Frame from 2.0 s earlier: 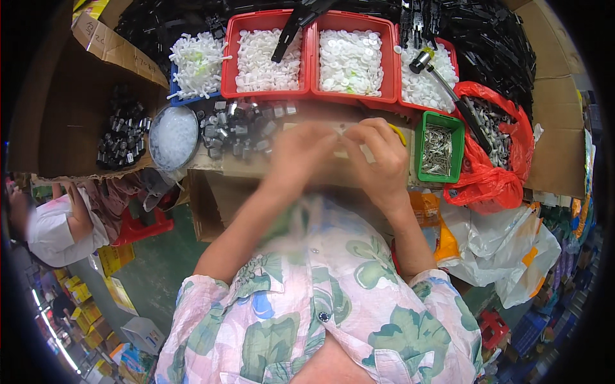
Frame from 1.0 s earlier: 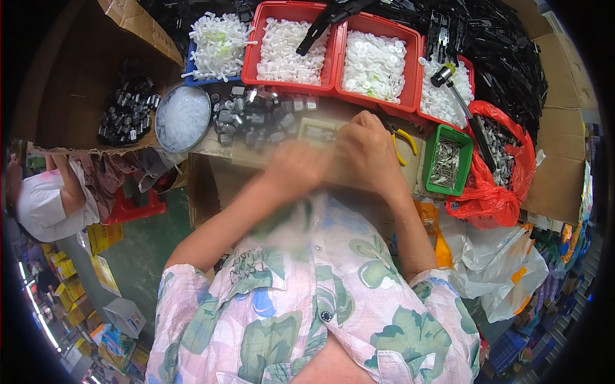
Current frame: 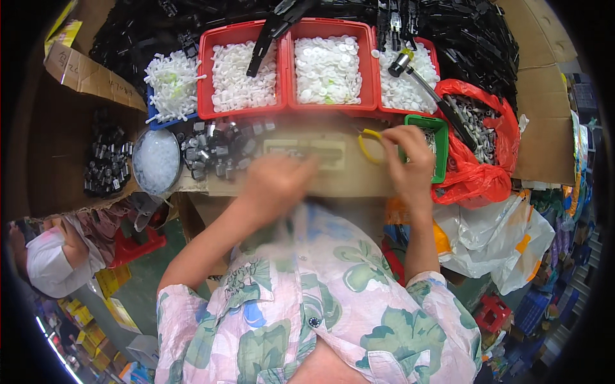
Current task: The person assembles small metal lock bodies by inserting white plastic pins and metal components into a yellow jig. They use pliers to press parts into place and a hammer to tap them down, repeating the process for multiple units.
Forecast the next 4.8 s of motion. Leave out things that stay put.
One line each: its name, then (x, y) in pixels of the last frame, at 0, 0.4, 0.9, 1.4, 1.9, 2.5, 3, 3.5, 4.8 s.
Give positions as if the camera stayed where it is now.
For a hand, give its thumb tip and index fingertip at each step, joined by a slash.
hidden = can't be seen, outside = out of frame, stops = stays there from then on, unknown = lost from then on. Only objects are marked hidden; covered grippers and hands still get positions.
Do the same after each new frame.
small white plastic piece: hidden (375, 54) (366, 89) (355, 131) (364, 146) (356, 147) hidden hidden hidden
left hand: (311, 169)/(316, 158) (370, 66)/(371, 53) (376, 72)/(367, 70) (352, 127)/(348, 130) (357, 135)/(358, 145) (346, 133)/(348, 144) (339, 148)/(338, 154) (303, 176)/(301, 163) (299, 177)/(303, 158)
right hand: (384, 145)/(387, 133) (414, 149)/(416, 143) (411, 143)/(414, 140) (419, 145)/(420, 141) (389, 165)/(391, 157) (369, 164)/(373, 157) (356, 161)/(360, 154) (321, 153)/(324, 148) (343, 157)/(340, 145)

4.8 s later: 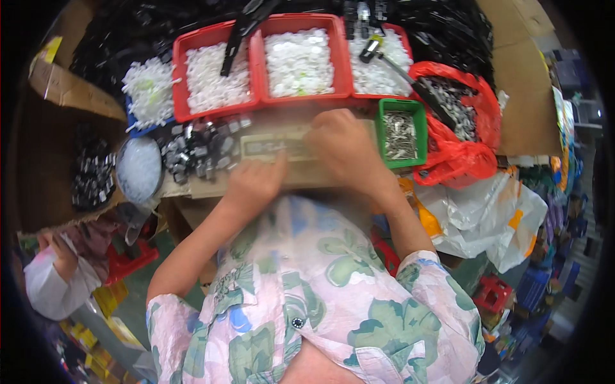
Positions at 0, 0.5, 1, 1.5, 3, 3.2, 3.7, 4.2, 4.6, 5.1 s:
small grey metal latch part: hidden hidden hidden hidden (417, 93) (395, 97) (369, 104) (280, 143) (292, 137) (297, 145)
left hand: (280, 172)/(282, 152) (274, 174)/(278, 155) (181, 103)/(179, 91) (172, 79)/(170, 72) (149, 159)/(146, 155) (152, 166)/(149, 161) (149, 185)/(148, 180) (195, 158)/(195, 148) (249, 143)/(248, 133) (261, 146)/(261, 137)
right hand: (321, 146)/(317, 135) (438, 96)/(441, 91) (453, 98)/(454, 92) (452, 105)/(450, 88) (412, 100)/(413, 90) (394, 104)/(393, 93) (368, 113)/(367, 97) (290, 142)/(289, 129) (304, 140)/(303, 129) (305, 146)/(301, 135)

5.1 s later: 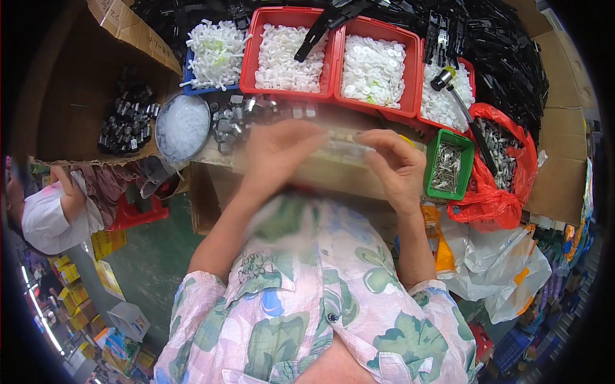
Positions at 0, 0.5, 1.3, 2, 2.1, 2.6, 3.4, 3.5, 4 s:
long black cover plate: hidden hidden hidden hidden hidden (429, 46) (381, 146) (382, 146) (379, 141)
left hand: (321, 141)/(322, 132) (339, 155)/(340, 142) (337, 150)/(341, 135) (339, 150)/(341, 141) (340, 149)/(341, 140) (324, 131)/(325, 110) (332, 142)/(338, 125) (339, 147)/(344, 134) (337, 152)/(344, 143)
right hand: (364, 153)/(363, 141) (379, 158)/(376, 151) (376, 154)/(376, 149) (392, 132)/(397, 127) (422, 80)/(428, 79) (427, 50)/(430, 47) (396, 152)/(392, 146) (399, 155)/(390, 150) (390, 148)/(381, 147)

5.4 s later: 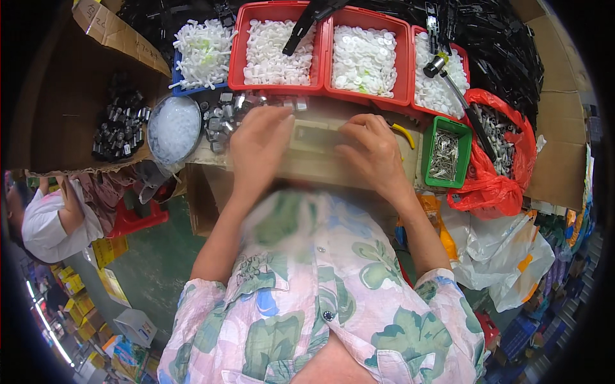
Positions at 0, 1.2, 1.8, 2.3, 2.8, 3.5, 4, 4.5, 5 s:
small hammer with yellow and black head: (463, 103) (411, 159) (413, 166) (426, 146) (363, 149) (427, 170) (465, 110) (469, 100) (469, 100)
long black lock body: (342, 141) (342, 141) (342, 141) (342, 141) (342, 141) (342, 141) (342, 141) (341, 128) (329, 133)
long black cover plate: (322, 137) (342, 140) (342, 140) (342, 140) (342, 140) (342, 140) (342, 140) (341, 128) (329, 133)
left hand: (289, 121)/(289, 110) (330, 153)/(335, 139) (331, 150)/(335, 136) (338, 166)/(340, 143) (336, 167)/(340, 150) (332, 159)/(337, 141) (330, 151)/(338, 134) (335, 142)/(343, 112) (337, 150)/(330, 122)
right hand: (340, 149)/(346, 131) (413, 161)/(413, 151) (410, 171)/(410, 142) (407, 154)/(413, 117) (372, 154)/(355, 124) (426, 178)/(428, 151) (460, 118)/(465, 103) (414, 146)/(421, 136) (401, 153)/(399, 141)

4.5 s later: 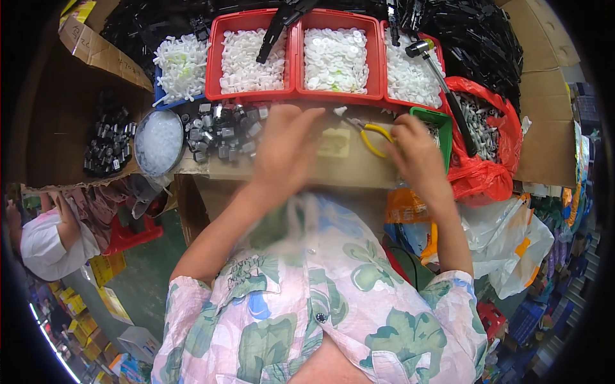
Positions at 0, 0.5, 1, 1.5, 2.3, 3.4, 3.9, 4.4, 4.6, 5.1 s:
yellow-handled pliers: (369, 132) (368, 134) (365, 155) (364, 189) (356, 136) (357, 131) stops
long black lock body: (315, 127) (305, 134) (315, 149) (295, 204) hidden hidden hidden hidden hidden hidden
long black cover plate: (315, 127) (305, 134) (315, 149) (294, 205) hidden hidden hidden hidden hidden hidden
long black lock body: (272, 37) (272, 37) (272, 37) (272, 37) (272, 37) (285, 69) (298, 137) stops
left hand: (311, 141)/(315, 111) (314, 149)/(306, 122) (322, 156)/(318, 135) (317, 173)/(328, 200) (227, 195)/(221, 186) (256, 163)/(252, 148) (254, 158)/(253, 141) (252, 152)/(254, 139) (249, 154)/(252, 139) (254, 157)/(257, 142)
right hand: (393, 140)/(399, 129) (382, 148)/(378, 136) (373, 168)/(368, 160) (370, 196)/(368, 189) (369, 155)/(372, 131) (304, 91)/(282, 62) (329, 154)/(319, 139) (328, 158)/(323, 147) (329, 158)/(326, 148) (331, 150)/(321, 143)

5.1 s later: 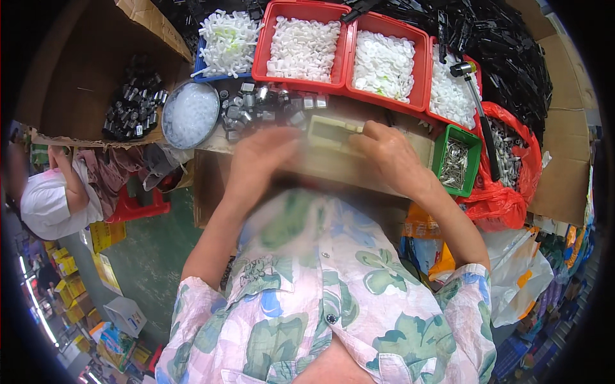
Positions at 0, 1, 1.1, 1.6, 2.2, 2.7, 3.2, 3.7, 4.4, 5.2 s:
long black lock body: (336, 134) hidden hidden hidden hidden (350, 139) (350, 139) hidden hidden hidden
small white plastic pin: hidden hidden hidden hidden hidden hidden hidden (366, 113) (364, 119) (361, 133)
left hand: (292, 147)/(296, 132) (308, 144)/(309, 128) (311, 139)/(312, 126) (313, 131)/(311, 119) (323, 132)/(323, 118) (317, 74)/(318, 66) (330, 53)/(330, 49) (359, 108)/(364, 107) (359, 113)/(362, 112) (358, 145)/(361, 125)
right hand: (368, 153)/(359, 144) (329, 153)/(328, 131) (331, 152)/(328, 132) (331, 138)/(334, 127) (345, 148)/(346, 129) (449, 160)/(453, 155) (454, 158)/(456, 155) (382, 124)/(384, 118) (373, 134)/(376, 120) (368, 136)/(371, 130)

